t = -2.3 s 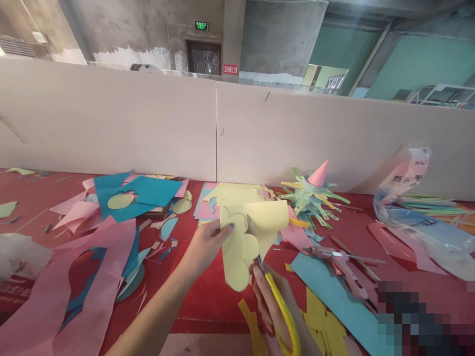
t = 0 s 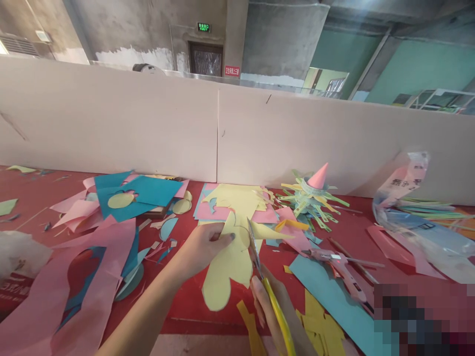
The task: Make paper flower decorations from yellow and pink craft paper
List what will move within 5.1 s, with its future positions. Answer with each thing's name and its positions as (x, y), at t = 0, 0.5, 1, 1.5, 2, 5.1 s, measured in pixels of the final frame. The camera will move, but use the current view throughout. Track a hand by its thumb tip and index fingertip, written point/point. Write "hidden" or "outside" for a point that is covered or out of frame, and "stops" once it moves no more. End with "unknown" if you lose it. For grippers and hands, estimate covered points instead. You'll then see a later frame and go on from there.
yellow-handled scissors: (263, 278) (260, 280) (272, 275) (274, 276) (271, 276) hidden
yellow scalloped paper flower cutout: (229, 263) (218, 264) (230, 247) (238, 239) (233, 232) (220, 220)
pale yellow paper sheet with cut edge: (266, 232) (260, 237) (255, 247) (264, 232) (257, 248) (252, 245)
left hand: (233, 235)/(227, 246) (227, 238)/(220, 248) (224, 218)/(234, 227) (270, 266)/(266, 251) (243, 231)/(250, 247) (230, 229)/(226, 244)
right hand: (254, 276)/(249, 278) (250, 280)/(245, 286) (258, 283)/(254, 273) (261, 278)/(258, 268) (259, 276)/(256, 266) unknown

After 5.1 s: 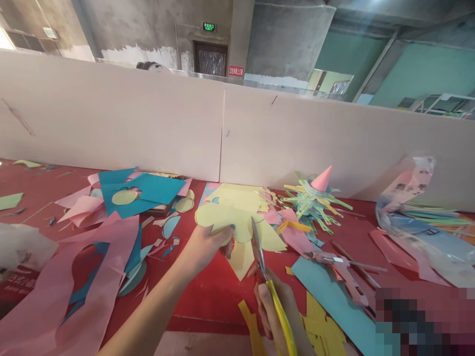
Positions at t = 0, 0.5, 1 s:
left hand: (234, 228)/(231, 243) (234, 226)/(228, 245) (219, 210)/(215, 202)

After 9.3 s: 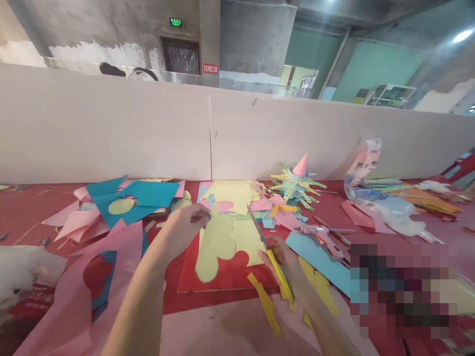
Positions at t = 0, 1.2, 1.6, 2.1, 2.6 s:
yellow-handled scissors: (270, 255) (325, 262) (325, 262) (325, 262) (316, 262)
yellow scalloped paper flower cutout: (216, 243) (245, 216) (249, 222) (244, 226) (236, 221)
left hand: (210, 217)/(211, 218) (238, 223)/(232, 223) (240, 228)/(239, 232) (243, 232)/(241, 235) (239, 229)/(233, 226)
right hand: (260, 252)/(264, 241) (260, 224)/(255, 229) (265, 224)/(264, 230) (279, 228)/(277, 227) (325, 269)/(317, 252)

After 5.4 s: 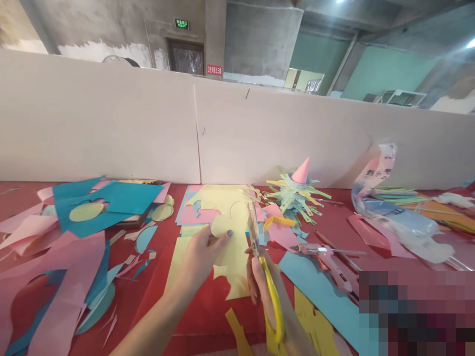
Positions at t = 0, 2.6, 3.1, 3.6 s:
yellow-handled scissors: hidden (263, 266) (256, 258) (258, 256)
yellow scalloped paper flower cutout: (232, 222) (233, 226) (216, 250) (209, 264)
left hand: (231, 231)/(228, 237) (233, 237)/(230, 242) (216, 248)/(214, 248) (208, 263)/(209, 265)

